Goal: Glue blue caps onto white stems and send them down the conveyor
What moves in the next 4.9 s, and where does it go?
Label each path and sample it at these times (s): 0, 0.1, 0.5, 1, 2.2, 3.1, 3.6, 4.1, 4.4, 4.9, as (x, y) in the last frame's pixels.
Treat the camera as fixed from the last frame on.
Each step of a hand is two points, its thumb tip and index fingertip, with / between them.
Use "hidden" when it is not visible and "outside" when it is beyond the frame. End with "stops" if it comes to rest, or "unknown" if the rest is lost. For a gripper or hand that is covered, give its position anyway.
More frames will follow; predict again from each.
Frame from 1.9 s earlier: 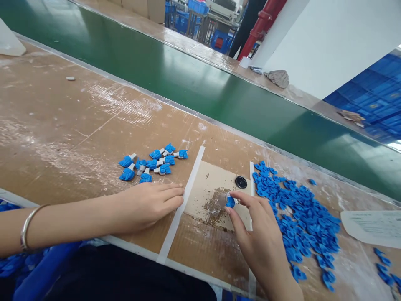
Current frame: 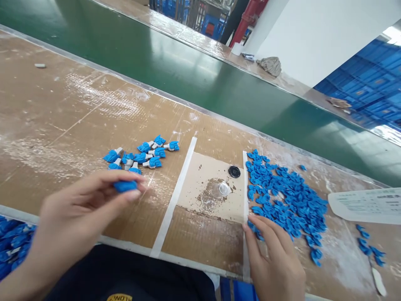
white stem with blue head: (125, 186) (120, 182) (99, 167) (78, 153) stops
white stem with blue head: hidden hidden hidden hidden (193, 217) (178, 222) (138, 201) (119, 206) (112, 217) (112, 213)
small blue cap: (253, 227) (251, 229) (235, 233) (232, 233) (218, 217) (192, 216) (160, 196) (155, 201) (152, 204) (147, 212)
right hand: (245, 226)/(246, 218) (247, 228)/(246, 219) (245, 234)/(242, 223) (234, 247)/(230, 232) (226, 224)/(234, 200) (204, 230)/(213, 214) (183, 219)/(180, 209) (167, 204)/(164, 206) (166, 206)/(164, 211) (166, 217)/(162, 227)

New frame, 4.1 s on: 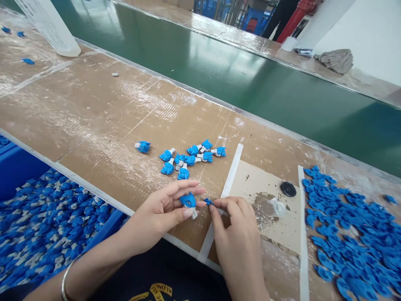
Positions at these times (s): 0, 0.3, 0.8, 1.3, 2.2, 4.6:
white stem with blue head: (189, 203) (190, 214) (191, 210) (197, 214) (195, 210) (147, 144)
small blue cap: (208, 201) (210, 205) (215, 214) (207, 212) (199, 208) hidden
left hand: (196, 209)/(202, 184) (197, 222)/(202, 193) (195, 218)/(200, 196) (207, 229)/(198, 199) (203, 220)/(203, 203) (175, 179)/(198, 183)
right hand: (216, 207)/(212, 208) (216, 208)/(213, 213) (225, 222)/(222, 231) (215, 218)/(211, 232) (207, 221)/(204, 219) (300, 265)/(306, 251)

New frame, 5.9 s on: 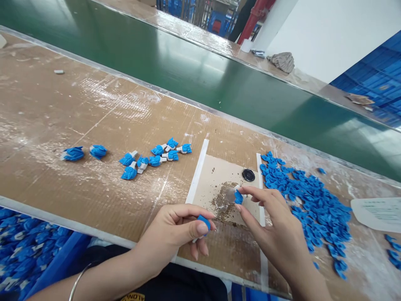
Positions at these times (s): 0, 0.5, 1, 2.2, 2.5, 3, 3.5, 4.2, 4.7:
white stem with blue head: (203, 225) (205, 231) (205, 230) (81, 145) (78, 140) stops
white stem with blue head: (130, 172) (130, 172) (130, 172) (130, 172) (130, 172) (130, 180) (179, 218) (198, 227) (134, 172)
small blue cap: (238, 197) (227, 226) (217, 226) hidden hidden hidden hidden hidden hidden
small blue cap: hidden hidden hidden hidden (250, 200) (238, 199) (237, 225) (203, 227) hidden
left hand: (214, 223)/(215, 219) (216, 223)/(217, 216) (215, 226)/(213, 220) (106, 142)/(112, 139) (127, 183)/(137, 173) (124, 181)/(138, 174) (178, 221)/(183, 215) (205, 233)/(211, 220) (141, 177)/(143, 164)
right hand: (241, 204)/(240, 191) (232, 234)/(236, 213) (218, 236)/(227, 218) (273, 206)/(274, 203) (256, 210)/(257, 188) (240, 207)/(238, 190) (246, 229)/(239, 203) (205, 235)/(212, 219) (269, 200)/(270, 201)

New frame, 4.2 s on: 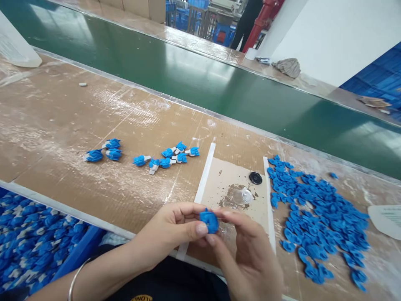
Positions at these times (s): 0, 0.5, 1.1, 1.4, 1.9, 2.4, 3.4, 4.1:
white stem with blue head: (207, 222) (147, 172) (102, 140) stops
white stem with blue head: (141, 160) (141, 160) (141, 160) (137, 158) (140, 155) (192, 204) (217, 229) (148, 195)
small blue cap: hidden hidden hidden hidden (254, 197) (247, 197) (221, 227) hidden
left hand: (214, 227)/(219, 217) (155, 176)/(156, 164) (142, 166)/(143, 159) (130, 156)/(143, 154) (143, 159)/(146, 152) (193, 204)/(194, 191) (217, 221)/(222, 218) (159, 196)/(159, 191)
right hand: (214, 231)/(221, 215) (277, 201)/(278, 204) (281, 219)/(275, 212) (283, 217)/(274, 212) (259, 207)/(253, 189) (251, 205)/(247, 190) (222, 240)/(239, 221) (278, 193)/(271, 190)

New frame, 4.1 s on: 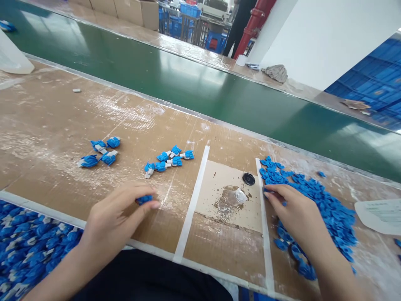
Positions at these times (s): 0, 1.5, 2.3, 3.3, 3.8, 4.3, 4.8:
white stem with blue head: (145, 199) (134, 151) stops
white stem with blue head: (149, 170) (190, 219) (222, 233) (155, 187) (135, 173) (114, 158) (114, 158)
white stem with blue head: (162, 166) (162, 166) (162, 166) (162, 166) (162, 166) (161, 174) (168, 174)
small blue cap: (266, 191) (244, 197) (242, 233) hidden hidden hidden hidden
small blue cap: hidden hidden hidden hidden hidden (280, 217) (245, 197)
left hand: (156, 199)/(156, 194) (193, 219)/(197, 214) (229, 244)/(222, 204) (161, 186)/(157, 173) (153, 165)/(151, 157) (163, 177)/(166, 171) (173, 177)/(174, 176)
right hand: (272, 193)/(266, 191) (246, 200)/(244, 180) (248, 243)/(248, 209) (282, 200)/(275, 197) (279, 220)/(268, 209) (277, 218)/(275, 213) (247, 202)/(244, 190)

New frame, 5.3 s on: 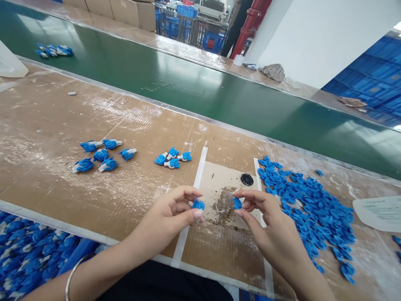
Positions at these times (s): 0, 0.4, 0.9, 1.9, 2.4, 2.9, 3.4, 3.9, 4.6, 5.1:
white stem with blue head: (198, 207) (216, 226) (215, 226) (121, 163) (125, 165) (128, 167) (132, 169) stops
white stem with blue head: (161, 159) (161, 159) (161, 159) (161, 159) (161, 162) (168, 187) (182, 236) (215, 232) (217, 232) (172, 203)
small blue cap: (237, 203) (234, 225) (225, 226) hidden hidden hidden hidden hidden hidden hidden
small blue cap: hidden hidden hidden hidden (265, 205) (265, 205) (239, 201) (236, 230) (226, 230) hidden
left hand: (205, 211)/(201, 199) (225, 230)/(218, 215) (222, 231)/(218, 215) (133, 171)/(136, 167) (156, 163)/(166, 163) unknown
right hand: (241, 208)/(239, 196) (242, 231)/(247, 215) (228, 231)/(240, 220) (272, 195)/(265, 192) (275, 208)/(266, 202) (268, 212)/(261, 199) (246, 209)/(234, 191) (242, 237)/(242, 207) (228, 243)/(234, 216) (287, 207)/(283, 202)

